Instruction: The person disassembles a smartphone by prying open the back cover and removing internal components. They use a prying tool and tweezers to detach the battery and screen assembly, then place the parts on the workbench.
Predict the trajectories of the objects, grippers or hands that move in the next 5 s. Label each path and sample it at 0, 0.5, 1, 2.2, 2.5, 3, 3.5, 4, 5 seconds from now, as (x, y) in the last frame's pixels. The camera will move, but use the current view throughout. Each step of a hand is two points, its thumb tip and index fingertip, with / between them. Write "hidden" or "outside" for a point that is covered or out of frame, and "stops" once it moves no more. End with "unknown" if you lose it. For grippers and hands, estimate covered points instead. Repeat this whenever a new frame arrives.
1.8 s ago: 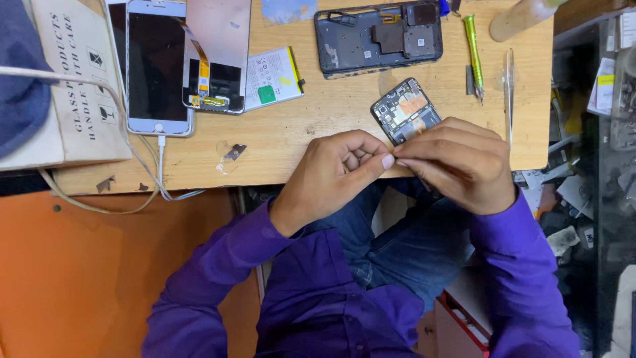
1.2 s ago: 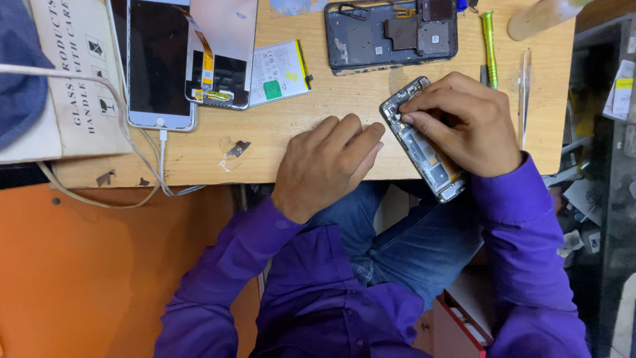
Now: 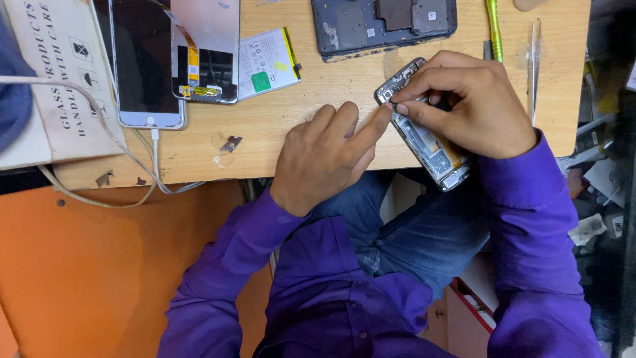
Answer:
opened smartphone chassis with circuit board: (424, 129) (424, 129) (424, 129) (430, 121) (434, 124) (429, 126) (418, 127) (412, 128) (419, 116)
left hand: (367, 140)/(389, 104) (372, 140)/(386, 104) (377, 137)/(387, 104) (386, 152)/(384, 113) (384, 151)/(384, 112) (373, 136)/(376, 113) (392, 138)/(369, 81) (391, 138)/(379, 82) (399, 154)/(376, 117)
right hand: (401, 108)/(399, 93) (402, 107)/(401, 93) (402, 107)/(403, 97) (431, 155)/(441, 140) (490, 138)/(491, 125) (425, 194)/(452, 163) (410, 193)/(433, 182) (400, 198)/(415, 195) (505, 109)/(485, 122)

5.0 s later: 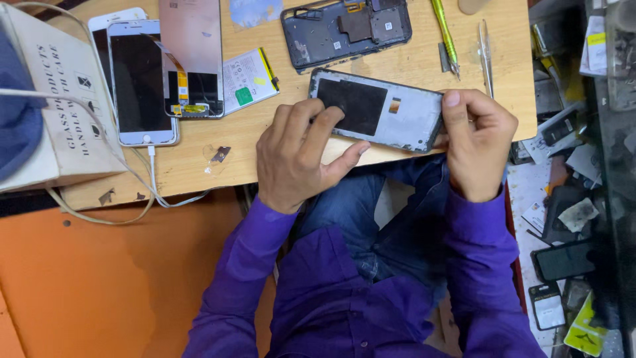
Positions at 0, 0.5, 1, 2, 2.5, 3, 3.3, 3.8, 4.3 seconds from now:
dark blue padded sleeve: hidden hidden outside outside (399, 164) (269, 101) (110, 94) (103, 37) (136, 61)
replacement display panel with orange flex cable: hidden hidden hidden hidden hidden (371, 139) (411, 114) (461, 168) (438, 195)
left hand: (363, 144)/(336, 114) (359, 153)/(345, 131) (361, 149)/(350, 130) (368, 145)/(364, 139) (424, 192)/(423, 104) (347, 116)/(354, 13) (170, 85)/(165, 21) (151, 21)/(35, 2) (332, 177)/(298, 121)
right hand: (450, 94)/(439, 109) (432, 97)/(433, 106) (433, 181)/(441, 185) outside (409, 158)/(398, 116) (389, 116)/(367, 81) (459, 141)/(451, 126) (497, 196)/(488, 183) (488, 212)/(473, 195)

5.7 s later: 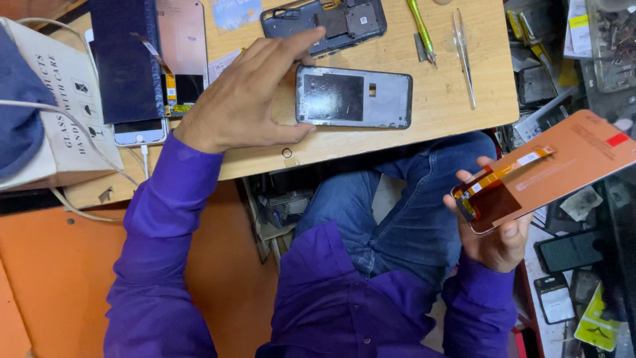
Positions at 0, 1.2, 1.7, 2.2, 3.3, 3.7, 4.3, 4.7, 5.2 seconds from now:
opened smartphone chassis with circuit board: (354, 97) (358, 49) (362, 55) (361, 46) (362, 56) (378, 56) (378, 39) (383, 53) (387, 62)
replacement display panel with orange flex cable: (545, 171) (472, 49) (461, 34) (383, 39) (365, 50) hidden hidden hidden hidden
left hand: (306, 131)/(315, 34) (343, 62)/outside (347, 69)/outside (346, 59)/outside (336, 62)/outside (342, 26)/outside (366, 49)/outside (370, 61)/outside (370, 59)/(373, 0)
right hand: (510, 225)/(508, 161) (436, 130)/(480, 57) (408, 109)/(458, 34) (373, 120)/(391, 58) (377, 125)/(381, 67) (443, 82)/(411, 73) (382, 86)/(409, 38) (382, 43)/(383, 23) (382, 63)/(388, 57)

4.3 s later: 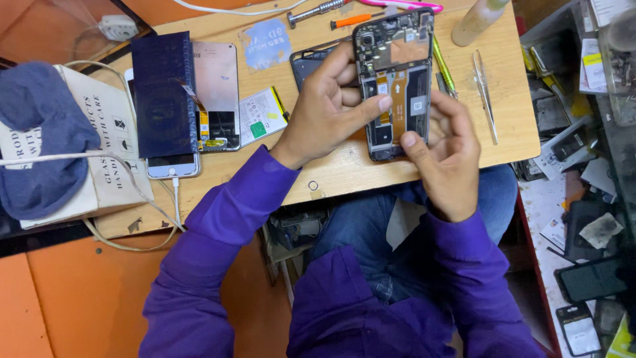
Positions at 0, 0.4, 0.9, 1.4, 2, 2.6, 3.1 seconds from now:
opened smartphone chassis with circuit board: (395, 86) (399, 98) (402, 105) (401, 99) (385, 100) (381, 96) (380, 96)
left hand: (387, 100)/(381, 41) (390, 109)/(388, 47) (390, 107)/(392, 54) (389, 103)/(387, 55) (378, 95)/(377, 56) (372, 94)/(374, 62) (372, 97)/(373, 63)
right hand: (403, 132)/(427, 88) (403, 94)/(406, 80) (408, 119)/(416, 117) (392, 337)/(417, 303) (391, 78)/(408, 38) (385, 92)/(411, 45) (385, 88)/(406, 48)

